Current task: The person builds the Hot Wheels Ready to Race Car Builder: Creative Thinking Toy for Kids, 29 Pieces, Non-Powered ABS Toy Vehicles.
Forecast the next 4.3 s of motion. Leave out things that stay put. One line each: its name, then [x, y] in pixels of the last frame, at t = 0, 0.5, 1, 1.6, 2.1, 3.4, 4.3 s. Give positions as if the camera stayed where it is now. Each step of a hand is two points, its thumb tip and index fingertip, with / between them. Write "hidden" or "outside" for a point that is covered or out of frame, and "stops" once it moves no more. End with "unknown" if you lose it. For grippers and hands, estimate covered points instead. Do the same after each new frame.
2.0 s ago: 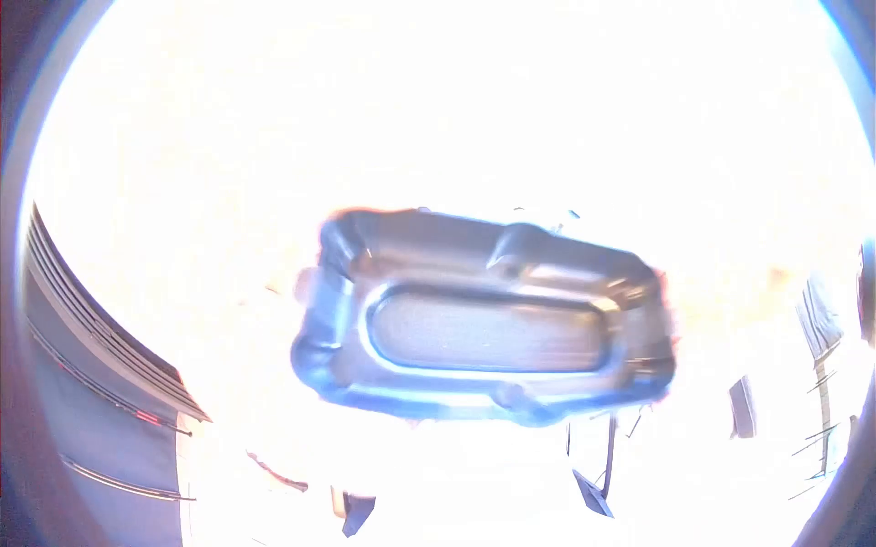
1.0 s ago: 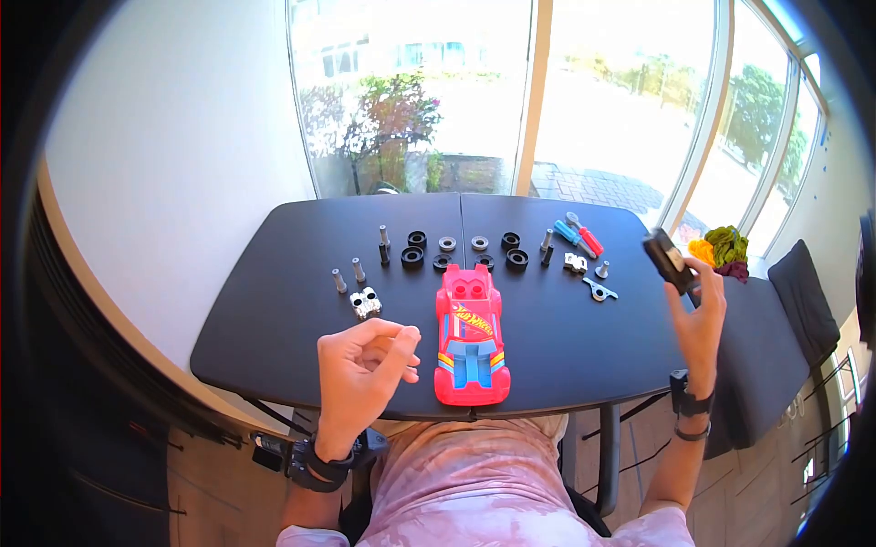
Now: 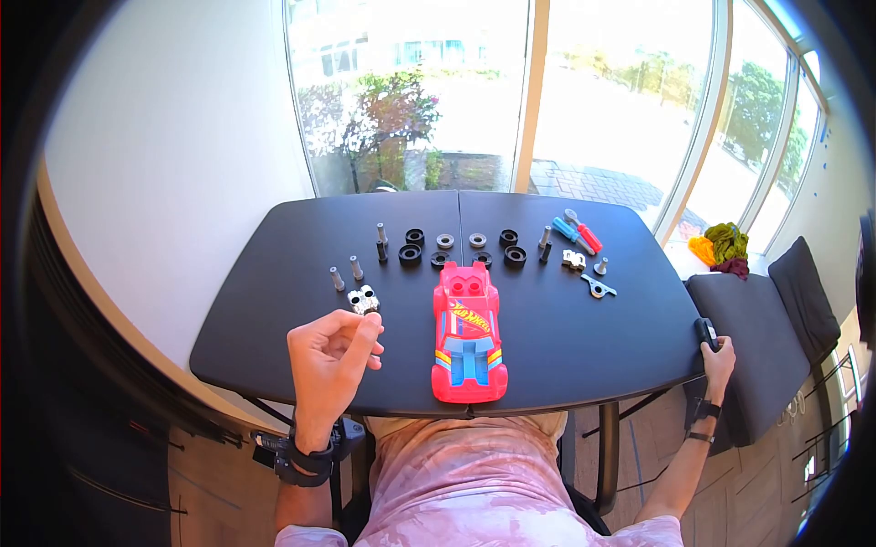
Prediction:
red toy car body: [468, 335] [468, 335] [468, 335] [468, 335] [469, 332] [459, 314] [486, 270]
left hand: [371, 316]/[378, 329] [346, 298]/[370, 313] [369, 300]/[401, 320] [406, 313]/[429, 333] [415, 316]/[438, 335] [393, 314]/[413, 302] [388, 305]/[433, 298]
right hand: [706, 344]/[719, 339] [706, 301]/[720, 287] [557, 314]/[537, 311] [522, 327]/[502, 328] [517, 331]/[494, 332] [553, 307]/[518, 308] [521, 348]/[543, 301]

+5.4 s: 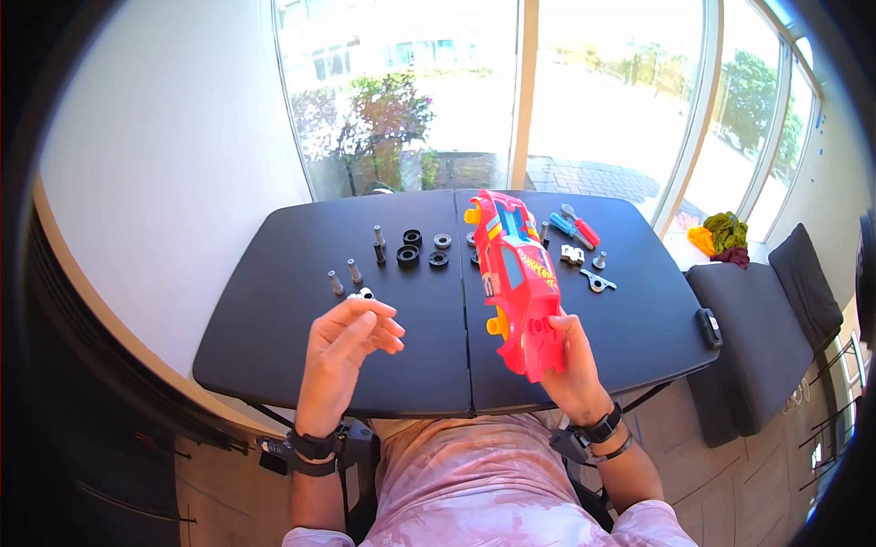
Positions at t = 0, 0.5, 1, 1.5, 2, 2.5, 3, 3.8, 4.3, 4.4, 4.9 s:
black toy tire: [408, 256] [408, 256] [408, 256] [408, 256] [411, 256] [439, 280] [502, 330] stops
black wheel rim: [438, 258] [438, 258] [438, 258] [438, 258] [438, 258] [438, 258] [438, 258] [439, 258] [464, 280] [472, 298] [501, 324]
left hand: [362, 311]/[388, 313] [323, 284]/[332, 277] [335, 279]/[339, 270] [339, 273]/[341, 265] [408, 259]/[405, 249] [435, 295]/[427, 286] [512, 367]/[494, 317] [444, 266]/[430, 252] [462, 300]/[462, 263] [469, 317]/[473, 276] [503, 344]/[499, 301]
right hand: [551, 319]/[528, 295] [546, 323]/[512, 316] [547, 325]/[514, 318] [547, 325]/[513, 317] [546, 326]/[512, 317] [546, 325]/[514, 316] stops

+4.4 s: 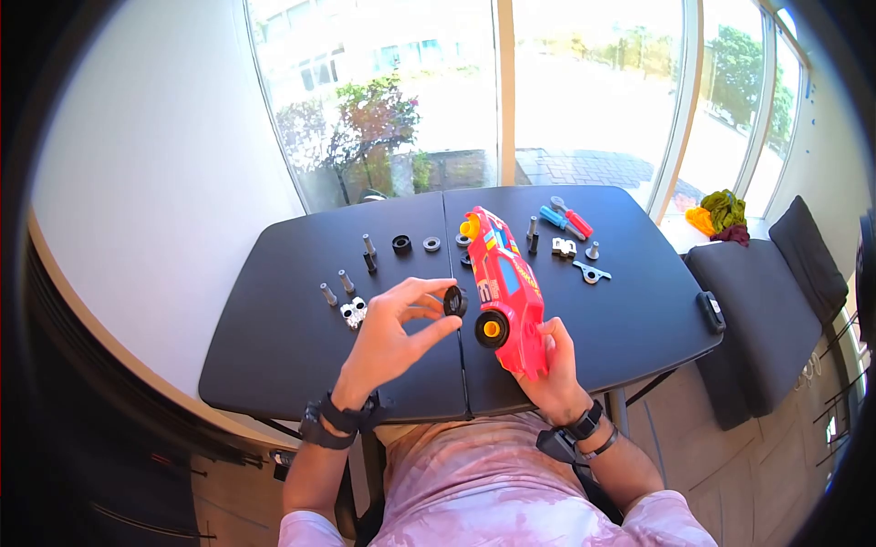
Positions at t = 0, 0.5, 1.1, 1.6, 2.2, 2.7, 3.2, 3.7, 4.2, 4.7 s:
black wheel rim: [454, 302] [485, 327] [487, 330] [489, 331] [488, 334] [492, 333] stops
left hand: [454, 322]/[455, 280] [490, 346]/[482, 304] [496, 351]/[480, 310] [490, 354]/[490, 314] [493, 345]/[481, 321] [492, 351]/[491, 315] [488, 351]/[489, 307] [485, 352]/[494, 313] [493, 355]/[493, 310] [486, 360]/[494, 319]

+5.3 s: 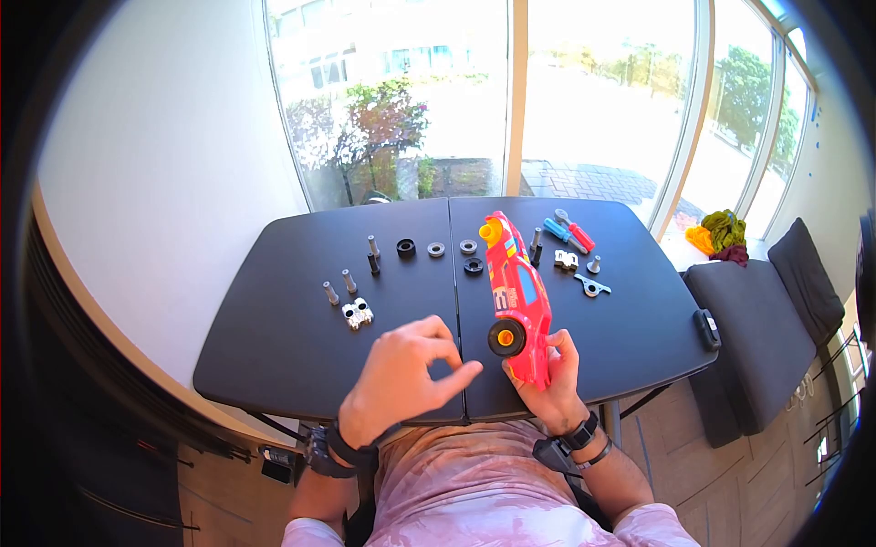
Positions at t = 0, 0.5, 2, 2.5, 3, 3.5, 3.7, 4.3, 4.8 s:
black toy bolt: [374, 264] hidden [499, 340] stops
left hand: [470, 368]/[453, 364] [377, 262]/[378, 263] [491, 350]/[496, 309] [497, 354]/[487, 304] [494, 353]/[489, 310] [494, 352]/[484, 309] [500, 354]/[490, 313] [497, 351]/[487, 314] [499, 372]/[483, 344]

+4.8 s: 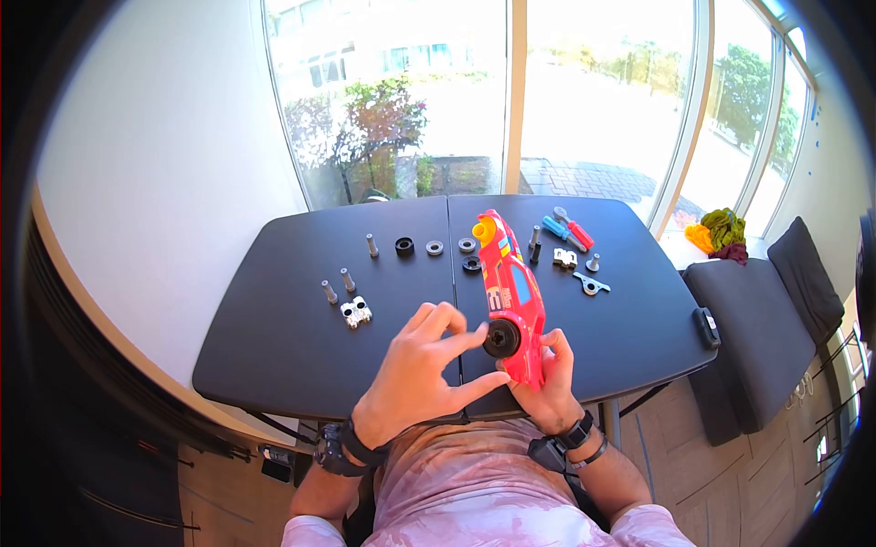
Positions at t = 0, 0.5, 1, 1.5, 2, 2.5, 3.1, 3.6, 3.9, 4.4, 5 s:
black toy tire: [404, 246] [404, 246] [404, 246] [409, 244] [412, 232] [485, 217] [486, 222] stops
gray wheel rim: [434, 248] [434, 248] [434, 248] [434, 248] [434, 248] [434, 248] [434, 248] [434, 248] [437, 242] [476, 206] [487, 220]
left hand: [496, 370]/[480, 342] [442, 328]/[420, 330] [407, 225]/[402, 216] [405, 246]/[410, 229] [413, 240]/[415, 225] [479, 238]/[478, 206] [484, 246]/[481, 222] [439, 230]/[439, 224] [437, 249]/[436, 238] [473, 222]/[472, 198] [488, 240]/[487, 213]

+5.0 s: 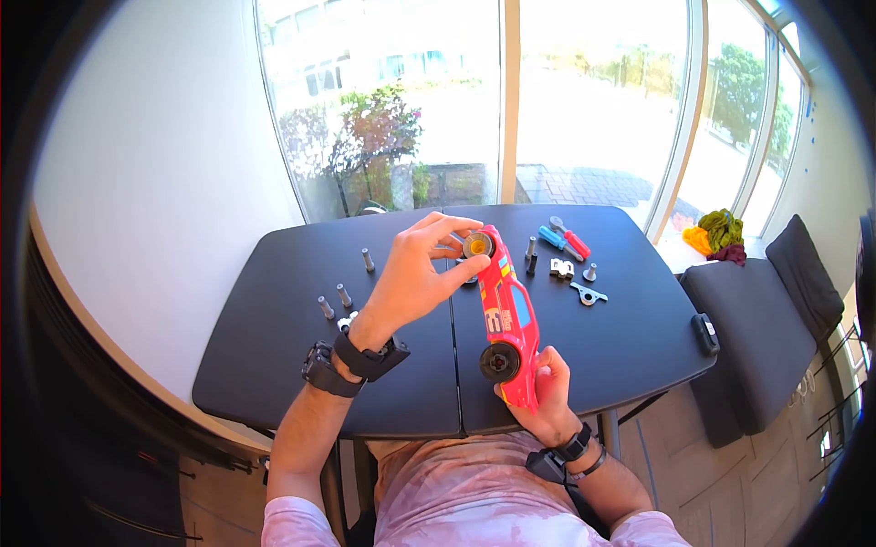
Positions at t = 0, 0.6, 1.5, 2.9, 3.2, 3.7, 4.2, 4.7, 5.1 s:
gray toy bolt: [367, 260] [367, 260] hidden [477, 245] stops
left hand: [481, 258]/[480, 230] [477, 267]/[473, 244] [368, 256]/[373, 254] [486, 249]/[476, 223] [484, 250]/[481, 209] [483, 250]/[481, 204] [483, 246]/[480, 201] [479, 248]/[478, 206] [482, 250]/[478, 208]

